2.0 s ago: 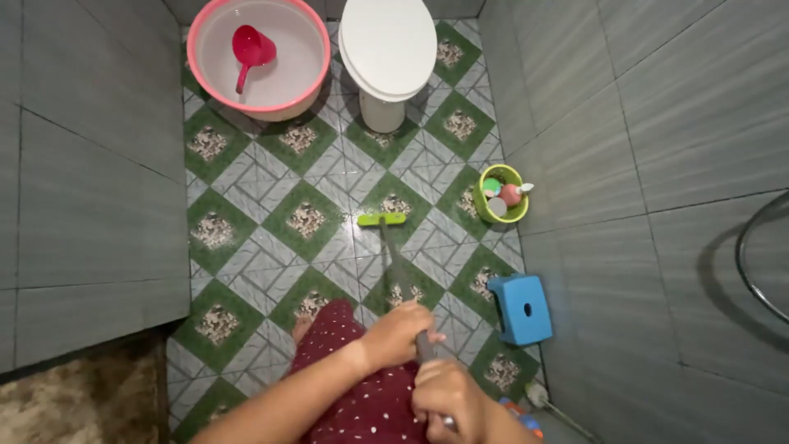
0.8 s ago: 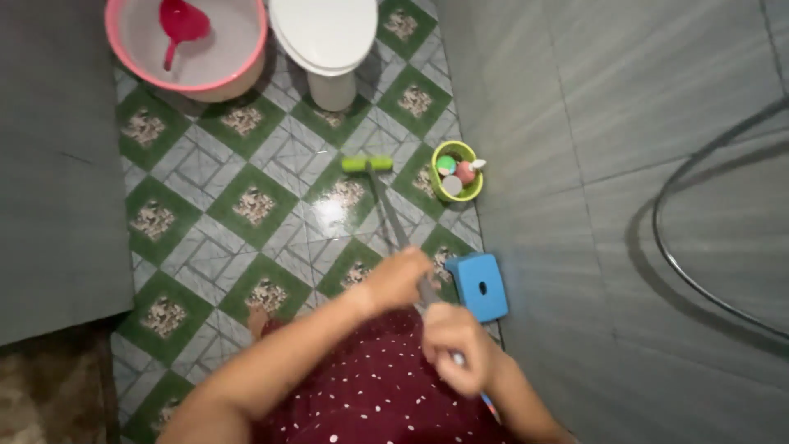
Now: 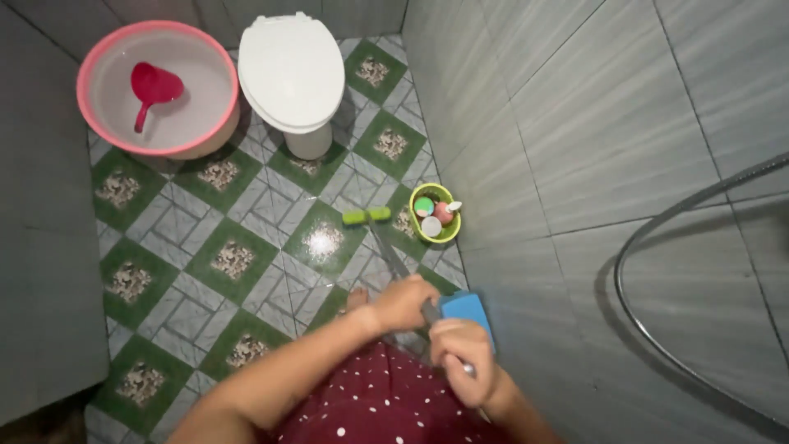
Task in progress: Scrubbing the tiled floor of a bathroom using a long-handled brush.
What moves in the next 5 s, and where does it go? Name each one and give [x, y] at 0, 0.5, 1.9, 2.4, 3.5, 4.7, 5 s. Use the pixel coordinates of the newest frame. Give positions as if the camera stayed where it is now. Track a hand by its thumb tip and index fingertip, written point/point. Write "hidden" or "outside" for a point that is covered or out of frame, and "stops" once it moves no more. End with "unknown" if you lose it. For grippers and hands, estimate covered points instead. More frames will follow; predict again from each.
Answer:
long-handled green floor brush: [388, 253] [395, 197] [345, 261] [245, 296] [183, 255] [48, 277] outside
left hand: [430, 314]/[425, 319] [412, 257]/[423, 245] [377, 281]/[382, 280] [290, 323]/[295, 324] [262, 284]/[262, 294] [126, 313]/[139, 311] outside/[21, 429]
right hand: [445, 351]/[442, 369] [439, 291]/[435, 298] [391, 354]/[395, 363] [280, 385]/[286, 396] [218, 346]/[226, 363] [64, 388]/[82, 399] outside

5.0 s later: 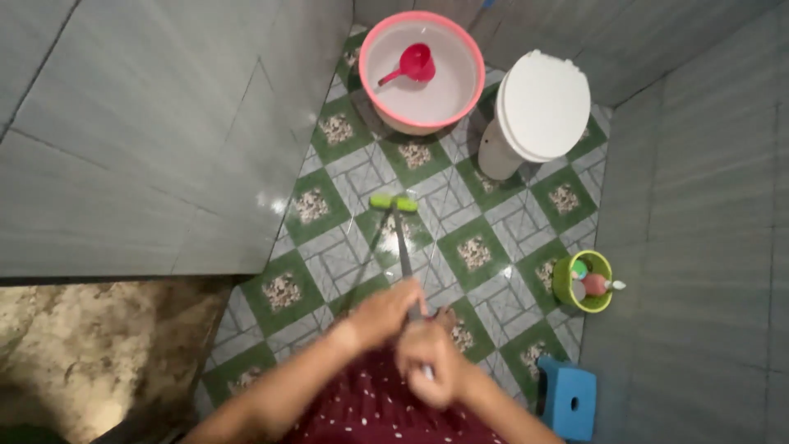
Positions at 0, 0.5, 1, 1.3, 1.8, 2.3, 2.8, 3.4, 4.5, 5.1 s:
long-handled green floor brush: [403, 250] [335, 257] [318, 178] [296, 241] [277, 226] [296, 195] [356, 217] [390, 280] [480, 236] [555, 260]
left hand: [416, 304]/[421, 313] [381, 326]/[370, 320] [326, 239]/[331, 218] [343, 311]/[329, 310] [309, 255]/[304, 282] [315, 252]/[314, 253] [366, 284]/[370, 277] [416, 358]/[410, 355] [464, 297]/[478, 288] [541, 310]/[549, 309]
right hand: [403, 369]/[404, 380] [358, 383]/[348, 395] [302, 266]/[310, 274] [301, 375]/[295, 385] [285, 340]/[282, 357] [274, 308]/[283, 313] [341, 318]/[342, 328] [399, 415]/[395, 430] [481, 339]/[476, 349] [591, 354]/[573, 363]

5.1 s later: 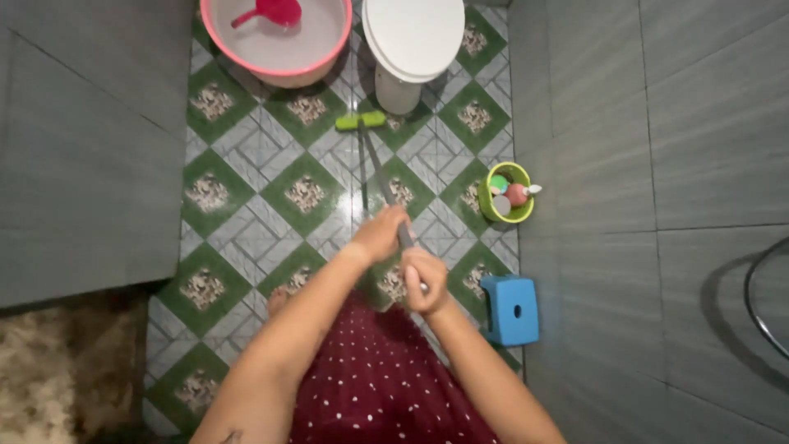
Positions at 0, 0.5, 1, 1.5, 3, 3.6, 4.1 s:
long-handled green floor brush: [381, 176] [474, 224] [497, 258] [518, 166] [632, 247] [581, 221] [539, 213]
left hand: [400, 235]/[406, 231] [485, 273]/[483, 279] [505, 335]/[506, 327] [518, 239]/[519, 228] [662, 300]/[643, 299] [586, 267]/[598, 266] [562, 244]/[553, 250]
right hand: [410, 266]/[403, 281] [517, 310]/[499, 325] [538, 395]/[532, 411] [570, 255]/[566, 275] outside/[785, 366] [710, 314]/[706, 331] [636, 298]/[637, 308]

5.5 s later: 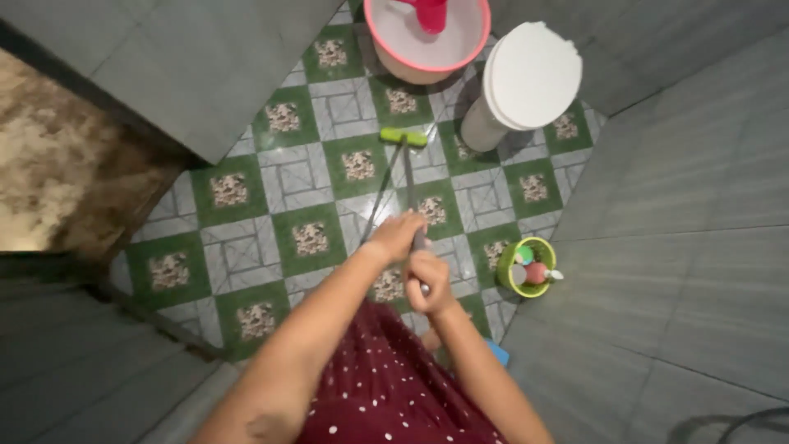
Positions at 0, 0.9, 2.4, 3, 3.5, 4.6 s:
long-handled green floor brush: [409, 185] [334, 98] [123, 38] [123, 27] [88, 67] [145, 34]
left hand: [414, 243]/[424, 228] [356, 170]/[359, 165] [162, 120]/[157, 123] [147, 100]/[128, 93] [136, 173]/[123, 165] [155, 93]/[165, 115]
right hand: [411, 271]/[406, 285] [333, 173]/[334, 189] [23, 94]/[18, 111] [67, 115]/[66, 122] outside [95, 116]/[86, 125]

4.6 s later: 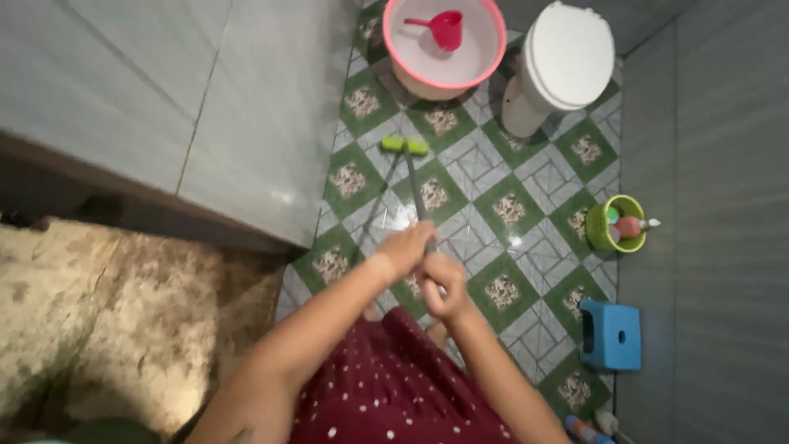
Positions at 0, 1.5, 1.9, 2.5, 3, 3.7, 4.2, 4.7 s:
long-handled green floor brush: [415, 189] [597, 236] [622, 230] [720, 278] [769, 233] outside [776, 258] outside
left hand: [431, 233]/[431, 246] [574, 309]/[594, 309] [617, 302]/[626, 292] [690, 335]/[699, 335] [753, 306]/[748, 308] outside [762, 305]/[770, 298] outside
right hand: [429, 279]/[424, 289] [653, 347]/[644, 366] [665, 326]/[660, 339] outside outside outside outside outside

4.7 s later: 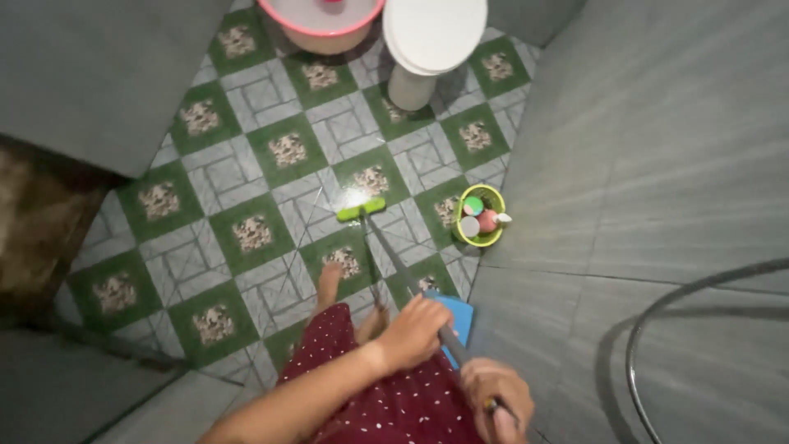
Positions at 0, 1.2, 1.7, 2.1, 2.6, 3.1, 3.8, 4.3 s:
long-handled green floor brush: [396, 263] [226, 171] [161, 150] [146, 133] [163, 153] [210, 212] [243, 226] [260, 250]
left hand: [432, 333]/[445, 331] [308, 228]/[312, 217] [259, 199]/[260, 200] [253, 176]/[245, 183] [254, 193]/[250, 185] [306, 238]/[319, 229] [335, 237]/[338, 232] [359, 258]/[353, 249]
right hand: [497, 408]/[476, 412] [299, 235]/[299, 259] [203, 208]/[213, 230] [231, 185]/[245, 207] [232, 202]/[235, 215] [313, 254]/[334, 269] [336, 262]/[357, 275] [361, 298]/[383, 304]

